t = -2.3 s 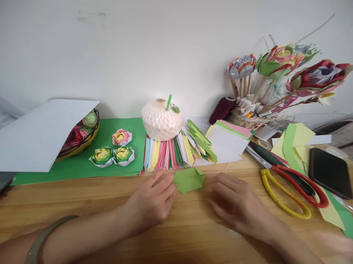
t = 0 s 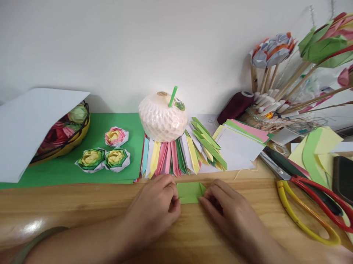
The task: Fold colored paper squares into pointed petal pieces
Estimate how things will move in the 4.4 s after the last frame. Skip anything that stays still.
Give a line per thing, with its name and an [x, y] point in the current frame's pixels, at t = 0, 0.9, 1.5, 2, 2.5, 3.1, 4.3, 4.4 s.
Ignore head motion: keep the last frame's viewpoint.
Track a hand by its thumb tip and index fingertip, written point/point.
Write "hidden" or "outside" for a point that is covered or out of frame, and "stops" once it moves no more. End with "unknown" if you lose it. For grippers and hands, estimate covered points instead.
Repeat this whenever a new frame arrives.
green paper petal: [190, 192] [190, 192] [192, 192] [192, 194] [187, 200] [187, 212] [189, 206] [188, 204]
left hand: [172, 195]/[174, 204] [167, 194]/[177, 196] [187, 205]/[184, 205] [174, 211]/[171, 213] [173, 196]/[173, 193] [178, 204]/[186, 207] [176, 219]/[181, 204] [174, 208]/[175, 204]
right hand: [206, 194]/[208, 205] [207, 204]/[201, 205] [210, 220]/[195, 207] [223, 219]/[207, 211] [216, 236]/[193, 233] [207, 209]/[196, 199] [203, 216]/[195, 201] [205, 212]/[198, 199]

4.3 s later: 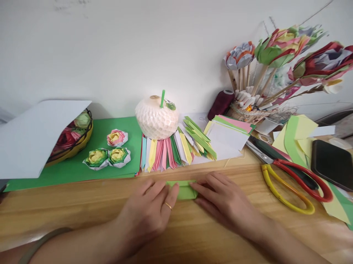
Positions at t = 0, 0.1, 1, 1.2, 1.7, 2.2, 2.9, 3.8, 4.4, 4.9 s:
green paper petal: [184, 190] [183, 189] [185, 185] [185, 185] [184, 182] [185, 183] stops
left hand: [172, 199]/[177, 189] [171, 192]/[172, 190] [174, 189]/[175, 191] [173, 184]/[175, 189] [169, 183]/[170, 190] [172, 186]/[172, 187] [170, 181]/[171, 187] [173, 182]/[172, 189] [172, 181]/[170, 188] [176, 185]/[187, 183]
right hand: [197, 197]/[190, 187] [198, 193]/[191, 184] [199, 191]/[195, 190] [199, 189]/[196, 192] [200, 185]/[199, 193] [201, 186]/[198, 192] [199, 182]/[199, 191] [203, 186]/[201, 193] [204, 184]/[202, 192] [200, 190]/[191, 181]

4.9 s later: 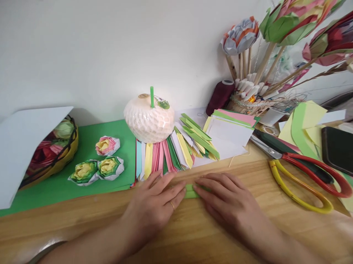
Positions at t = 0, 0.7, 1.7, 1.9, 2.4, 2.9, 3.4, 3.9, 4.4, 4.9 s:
green paper petal: [190, 191] [187, 188] [192, 190] [189, 194] [186, 193] [187, 195] [186, 196] [189, 195] [195, 206] [190, 201]
left hand: [176, 195]/[188, 191] [176, 209]/[186, 194] [173, 211]/[180, 200] [173, 211]/[182, 198] [175, 213]/[180, 202] [179, 199]/[179, 201] [172, 190]/[172, 196] [169, 191]/[178, 191] [185, 202]/[186, 192] [180, 196]/[180, 203]
right hand: [204, 197]/[193, 188] [200, 219]/[184, 197] [218, 203]/[204, 198] [210, 214]/[195, 201] [203, 210]/[189, 189] [200, 206]/[195, 202] [199, 190]/[198, 197] [207, 185]/[207, 192] [206, 208]/[189, 196] [187, 200]/[189, 203]

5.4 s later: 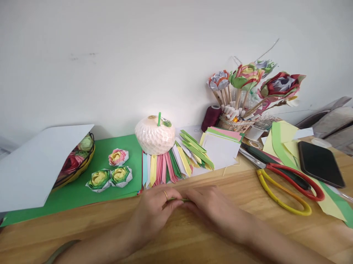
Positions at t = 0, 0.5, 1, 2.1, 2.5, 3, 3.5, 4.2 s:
green paper petal: [186, 200] [181, 199] [182, 194] [201, 151] hidden hidden hidden hidden
white paper sheet: [221, 150] [221, 150] [221, 150] [221, 150] [221, 150] [224, 143] [239, 146] [210, 211]
yellow paper sheet: hidden hidden hidden hidden hidden [217, 138] [230, 141] [204, 224]
green paper sheet: hidden hidden hidden hidden hidden [224, 133] [233, 156] [241, 152]
left hand: [179, 195]/[182, 203] [189, 206]/[188, 205] [174, 187]/[177, 206] [170, 185]/[172, 194] [172, 190]/[175, 198] [172, 192]/[176, 200] [172, 192]/[177, 200] [186, 222]/[194, 217]
right hand: [183, 202]/[184, 205] [183, 203]/[195, 222] [188, 197]/[197, 213] [209, 157]/[206, 150] [224, 150]/[228, 135] [235, 148]/[234, 147] [245, 148]/[246, 155] [203, 197]/[206, 201]

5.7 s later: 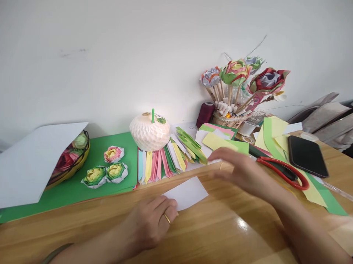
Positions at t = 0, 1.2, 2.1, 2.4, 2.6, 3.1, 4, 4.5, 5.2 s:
white paper sheet: [186, 194] [181, 183] [184, 188] [182, 185] [184, 187] [185, 185] [186, 185] [185, 180] [190, 176]
white paper sheet: [186, 194] [184, 192] [210, 172] [225, 137] [218, 139] stops
left hand: [173, 210]/[177, 214] [164, 188]/[167, 194] [163, 189]/[168, 189] [170, 197]/[169, 204] [171, 195]/[171, 204] [169, 188]/[173, 196] [166, 191]/[169, 197] [179, 202]/[186, 194] [167, 227]/[172, 204]
right hand: [209, 168]/[208, 161] [197, 184]/[200, 189] [219, 163]/[221, 165] [243, 143]/[240, 141] [217, 167]/[211, 161] [202, 185]/[203, 190] [207, 189]/[203, 185] [192, 206]/[181, 190] [203, 235]/[197, 176]

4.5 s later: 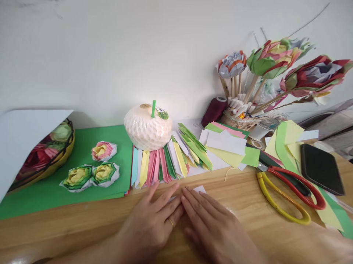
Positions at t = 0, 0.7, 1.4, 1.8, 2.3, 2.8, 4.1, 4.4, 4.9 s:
white paper sheet: [188, 194] [194, 188] [188, 194] [188, 193] [184, 194] [188, 205] [194, 201] [192, 198] [192, 195]
left hand: [176, 216]/[185, 204] [161, 244]/[168, 215] [166, 230]/[176, 206] [166, 230]/[176, 205] [151, 227]/[165, 208] [166, 251]/[180, 228] [171, 235]/[182, 219] [175, 239]/[182, 222] [180, 233]/[186, 219]
right hand: [192, 222]/[179, 200] [201, 254]/[200, 186] [200, 248]/[194, 194] [181, 259]/[178, 203] [214, 202]/[206, 186] [203, 219]/[205, 226] [198, 226]/[195, 232] [197, 213]/[199, 227] [196, 209]/[199, 222]

